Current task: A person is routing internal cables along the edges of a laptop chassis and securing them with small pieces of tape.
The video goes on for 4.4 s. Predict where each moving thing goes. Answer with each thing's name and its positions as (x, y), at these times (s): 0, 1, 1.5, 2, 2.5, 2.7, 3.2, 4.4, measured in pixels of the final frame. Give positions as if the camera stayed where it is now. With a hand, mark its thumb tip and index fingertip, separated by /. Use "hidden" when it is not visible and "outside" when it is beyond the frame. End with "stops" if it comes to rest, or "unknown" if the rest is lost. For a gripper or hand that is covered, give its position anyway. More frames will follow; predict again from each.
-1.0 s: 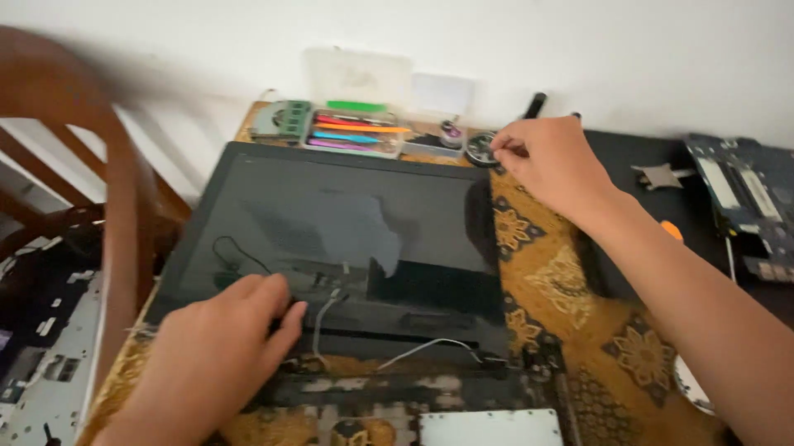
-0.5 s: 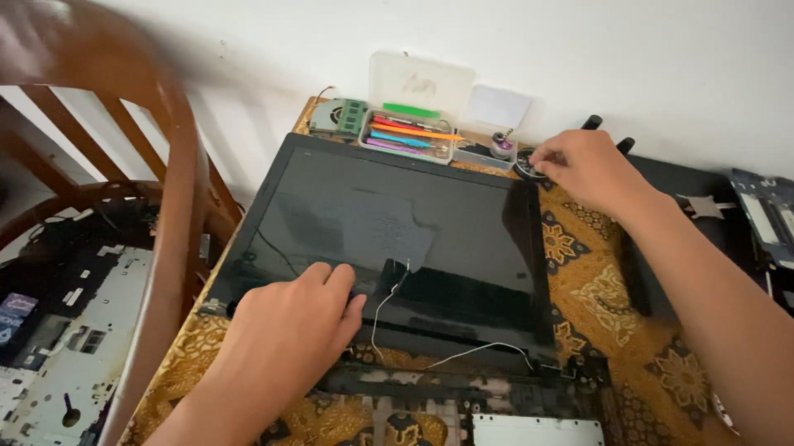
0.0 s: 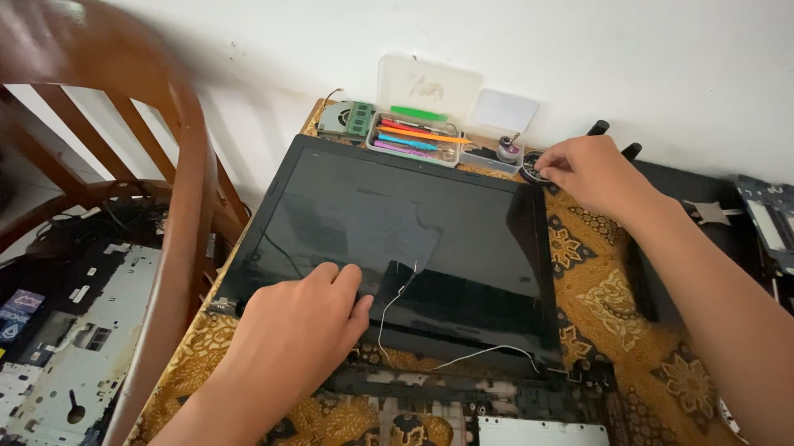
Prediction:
left hand: (368, 304)/(338, 313) (376, 290)/(349, 303) outside outside outside outside outside outside
right hand: (545, 171)/(536, 169) outside outside outside outside outside outside outside

